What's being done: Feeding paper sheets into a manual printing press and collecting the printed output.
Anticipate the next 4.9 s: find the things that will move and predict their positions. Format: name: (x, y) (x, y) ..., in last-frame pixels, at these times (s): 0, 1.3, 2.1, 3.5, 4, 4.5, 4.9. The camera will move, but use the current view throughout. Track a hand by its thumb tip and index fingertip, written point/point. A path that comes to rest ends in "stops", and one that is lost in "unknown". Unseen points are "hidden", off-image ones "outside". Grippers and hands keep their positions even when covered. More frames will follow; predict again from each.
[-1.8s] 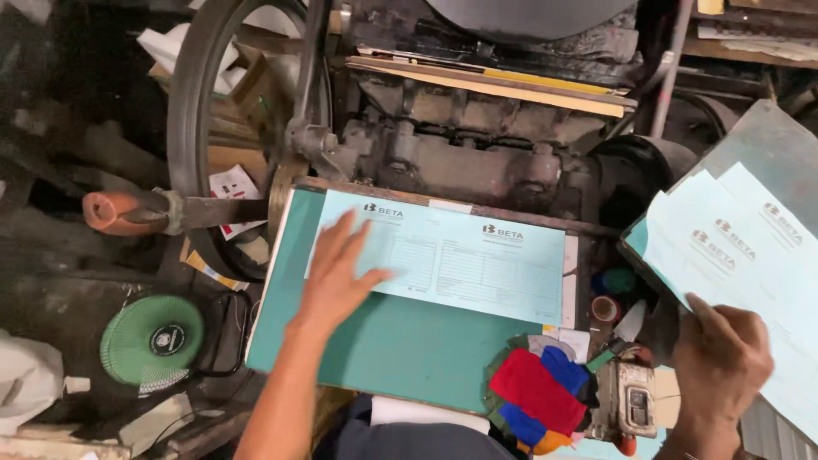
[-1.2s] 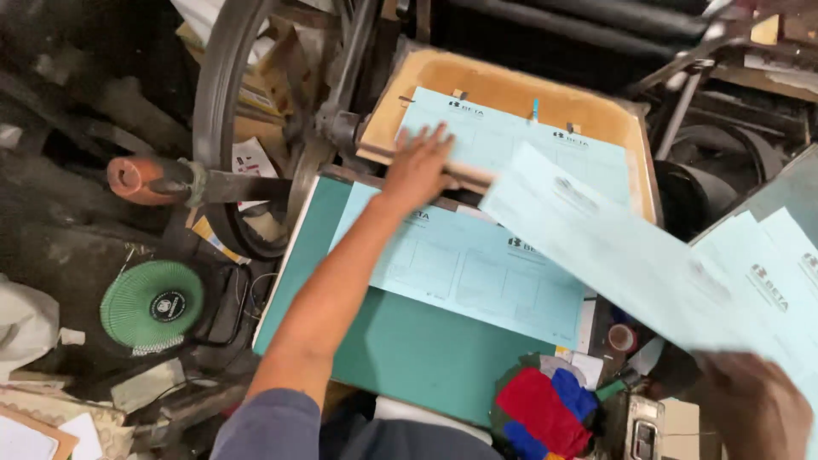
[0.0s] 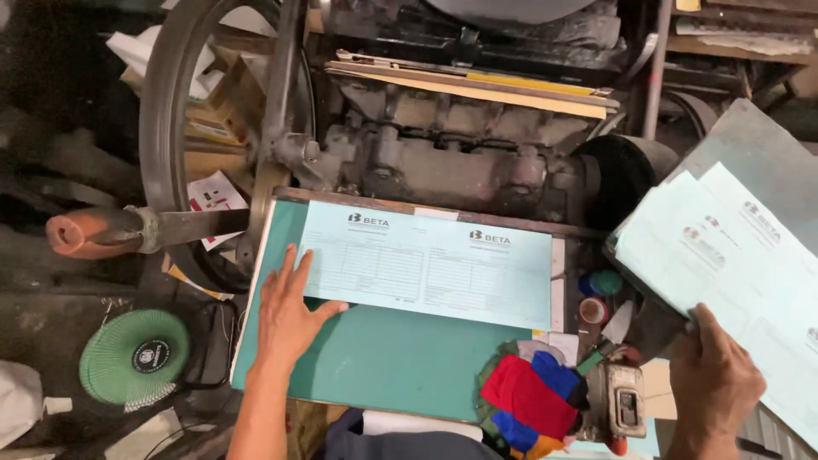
light blue printed form: hidden (432, 250) (424, 266) hidden hidden hidden hidden
light blue printed form: (735, 294) (479, 137) hidden (416, 260) (424, 261) stops
light blue printed form: hidden (620, 246) (741, 347) (454, 132) (459, 134) (464, 136) (469, 138)
light blue printed form: hidden hidden hidden (699, 238) (727, 273) (678, 303) (590, 222)
left hand: (342, 303)/(308, 255) (316, 286)/(332, 266) (373, 289)/(356, 243) (340, 306)/(319, 262) (337, 302)/(309, 254) (565, 295)/(607, 267) (419, 182)/(405, 139)
right hand: (689, 322)/(697, 309) (573, 163)/(567, 158) (685, 361)/(695, 336) (520, 154)/(518, 142) (638, 313)/(688, 286) (606, 312)/(599, 298) (688, 298)/(688, 297)

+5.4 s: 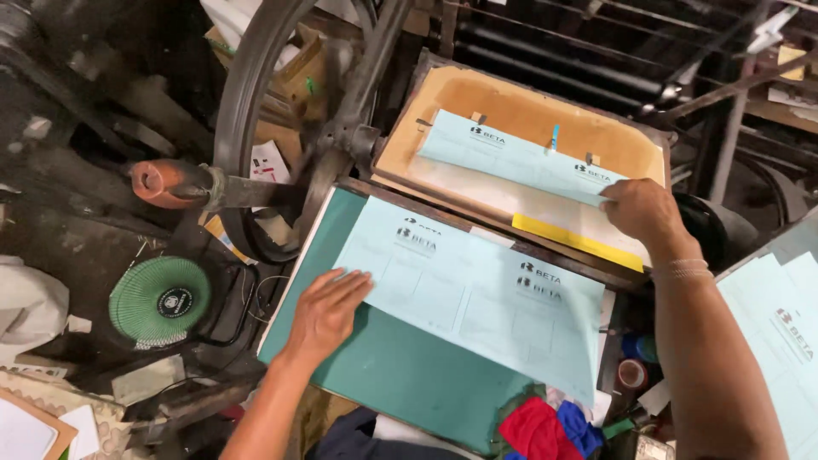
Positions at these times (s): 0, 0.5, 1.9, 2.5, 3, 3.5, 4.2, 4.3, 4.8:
light blue printed form: (530, 160) hidden (476, 272) (471, 293) (471, 293) (471, 293) hidden hidden hidden
light blue printed form: (780, 332) (787, 374) (548, 167) hidden hidden (541, 178) (473, 286) (469, 287) (472, 299)
light blue printed form: hidden hidden (785, 334) (791, 379) (755, 415) (632, 309) (535, 174) (539, 162) (530, 162)
light blue printed form: hidden hidden hidden hidden hidden hidden (768, 344) (768, 344) (797, 410)
left hand: (349, 299)/(368, 281) (382, 336)/(350, 271) (354, 263)/(378, 248) (375, 317)/(349, 259) (550, 367)/(567, 320) (475, 211)/(471, 155) (378, 307)/(362, 256) (382, 314)/(354, 248) (383, 319)/(359, 248)
right hand: (604, 204)/(602, 197) (677, 367)/(733, 349) (632, 225)/(633, 218) (672, 366)/(705, 345) (690, 422)/(690, 403) (727, 432)/(717, 410) (593, 225)/(592, 206) (594, 251)/(593, 223) (744, 429)/(760, 423)

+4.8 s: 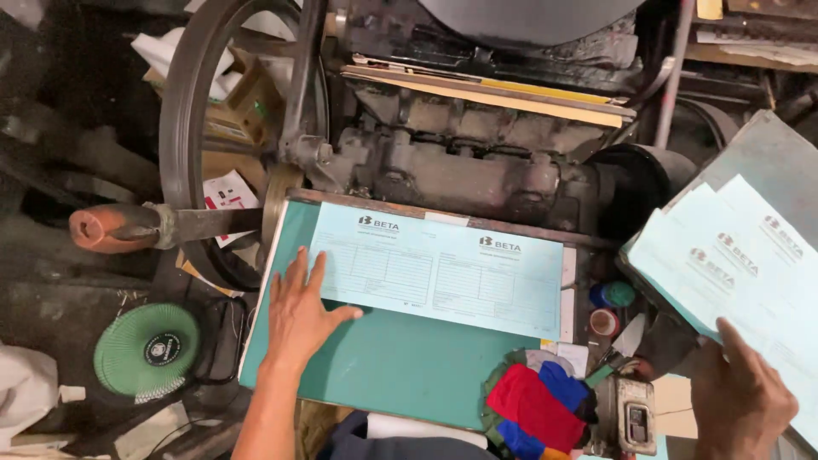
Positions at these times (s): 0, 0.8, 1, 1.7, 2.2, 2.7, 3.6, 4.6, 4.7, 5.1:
light blue printed form: (468, 134) (458, 137) (463, 205) (435, 258) (431, 260) (431, 260) hidden hidden hidden hidden
light blue printed form: (748, 307) (574, 215) (530, 158) hidden hidden (478, 143) (415, 265) (367, 247) stops
light blue printed form: hidden hidden (704, 253) (704, 253) (715, 309) (591, 254) (469, 124) (469, 124) (469, 124) (450, 223)
light blue printed form: hidden hidden hidden hidden hidden hidden (690, 247) (640, 273) (632, 273) (501, 158)
left hand: (357, 311)/(319, 247) (404, 192)/(386, 151) (350, 218)/(368, 202) (347, 297)/(321, 256) (479, 278)/(475, 250) (442, 194)/(434, 145) (353, 319)/(320, 263) (487, 240)/(494, 242) (462, 213)/(466, 190) (337, 242)/(355, 223)
right hand: (708, 337)/(721, 327) (674, 305)/(672, 298) (621, 219)/(612, 209) (605, 258)/(620, 239) (663, 331)/(653, 317) (651, 321)/(645, 297) (547, 216)/(544, 185) (675, 351)/(673, 332) (677, 341)/(673, 324) (588, 196)/(583, 190)

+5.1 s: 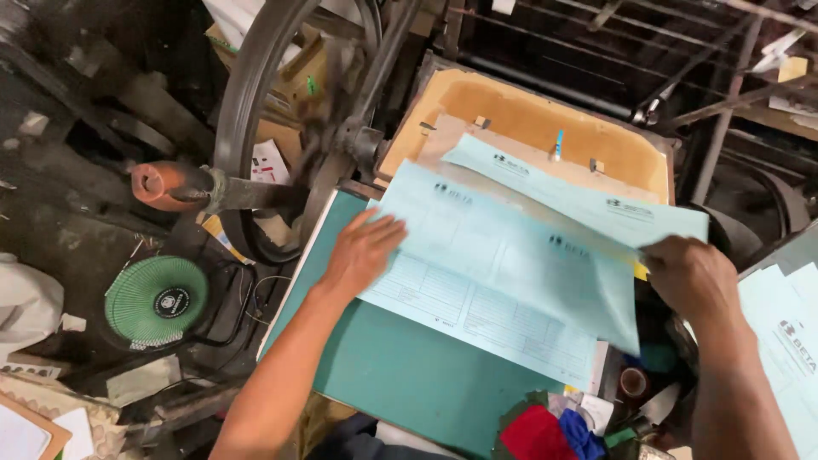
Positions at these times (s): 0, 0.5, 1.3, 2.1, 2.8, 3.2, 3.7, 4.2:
light blue printed form: (505, 256) (473, 292) (464, 283) hidden hidden hidden hidden hidden
light blue printed form: (569, 198) (546, 159) hidden (492, 277) (470, 294) (470, 294) (470, 294) hidden
light blue printed form: hidden (764, 360) (732, 397) (542, 177) hidden hidden (533, 181) (465, 300)
light blue printed form: hidden hidden hidden (788, 343) (779, 387) (755, 418) (646, 317) (529, 173)
left hand: (380, 245)/(403, 230) (377, 318)/(358, 261) (619, 371)/(643, 362) (366, 269)/(384, 254) (381, 313)/(361, 261) (580, 369)/(611, 347) (466, 208)/(464, 160) (337, 304)/(358, 287)
right hand: (651, 257)/(647, 250) (611, 279)/(617, 253) (666, 422)/(659, 391) (636, 228)/(632, 223) (721, 427)/(765, 414) (665, 410)/(661, 392) (713, 422)/(706, 411) (601, 221)/(599, 214)

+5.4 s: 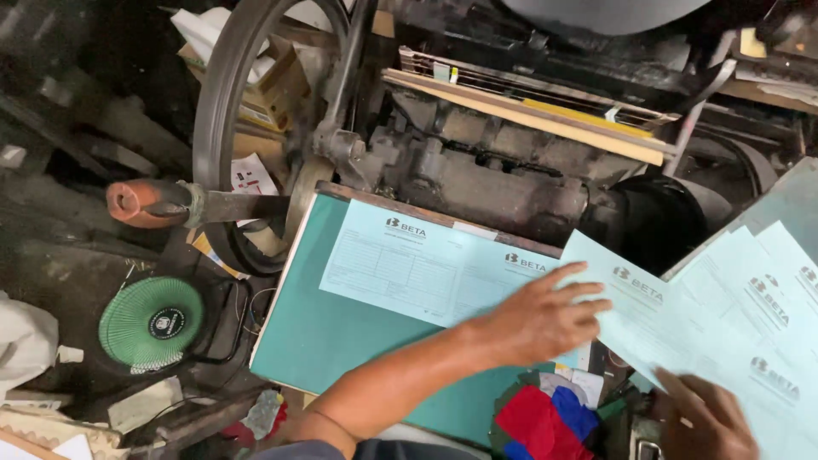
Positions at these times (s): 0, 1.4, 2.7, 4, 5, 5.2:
light blue printed form: (697, 348) hidden (479, 258) (448, 286) hidden hidden
light blue printed form: hidden (744, 330) (528, 184) hidden (465, 282) (469, 265)
light blue printed form: hidden hidden (752, 317) (688, 352) (511, 168) (526, 127)
left hand: (576, 336)/(578, 330) (357, 313)/(335, 262) (352, 261)/(372, 243) (572, 324)/(582, 325) (368, 309)/(346, 255) (378, 294)/(359, 242)
right hand: (669, 396)/(662, 372) (670, 366)/(736, 347) (616, 237)/(609, 229) (655, 406)/(650, 380) (559, 209)/(554, 196) (571, 217)/(581, 199)

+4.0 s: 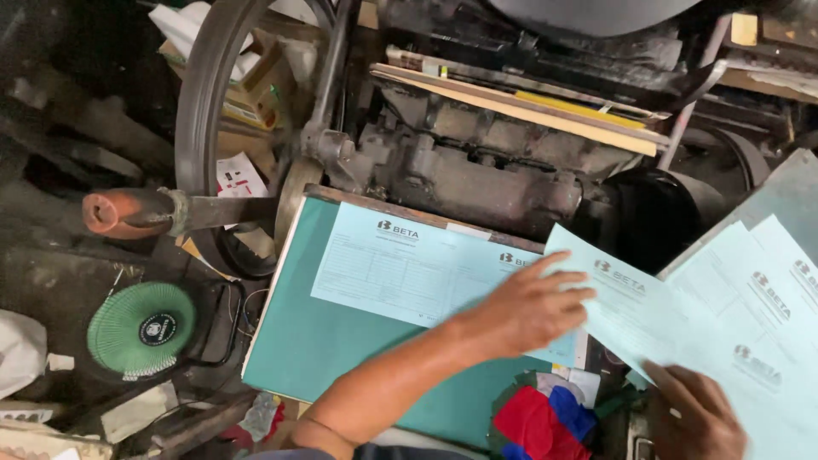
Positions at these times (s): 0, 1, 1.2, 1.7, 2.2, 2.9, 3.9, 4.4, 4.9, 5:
light blue printed form: hidden (459, 274) (463, 257) (471, 263) (471, 263) hidden hidden hidden hidden hidden
light blue printed form: (684, 339) (504, 156) (518, 114) hidden hidden (454, 289) (502, 327) (502, 327) hidden hidden
light blue printed form: hidden (671, 237) (671, 237) (738, 295) (642, 278) (501, 169) (511, 175) (515, 178) (464, 313) (456, 314)
light blue printed form: hidden hidden hidden hidden hidden (727, 299) (669, 379) (612, 281) (502, 167) (498, 173)
left hand: (566, 315)/(576, 315) (361, 303)/(337, 251) (371, 288)/(350, 237) (431, 252)/(419, 208) (472, 219)/(487, 189) (336, 305)/(351, 290) (502, 348)/(526, 315) (442, 218)/(429, 166) (339, 327)/(355, 311) (346, 339)/(341, 305)
right hand: (652, 392)/(646, 366) (553, 196)/(548, 183) (565, 205)/(574, 187) (726, 368)/(729, 349) (708, 398)/(703, 381) (580, 197)/(575, 192) (582, 377)/(592, 355) (713, 386)/(691, 363) (575, 203)/(568, 199) (554, 214)/(548, 204)

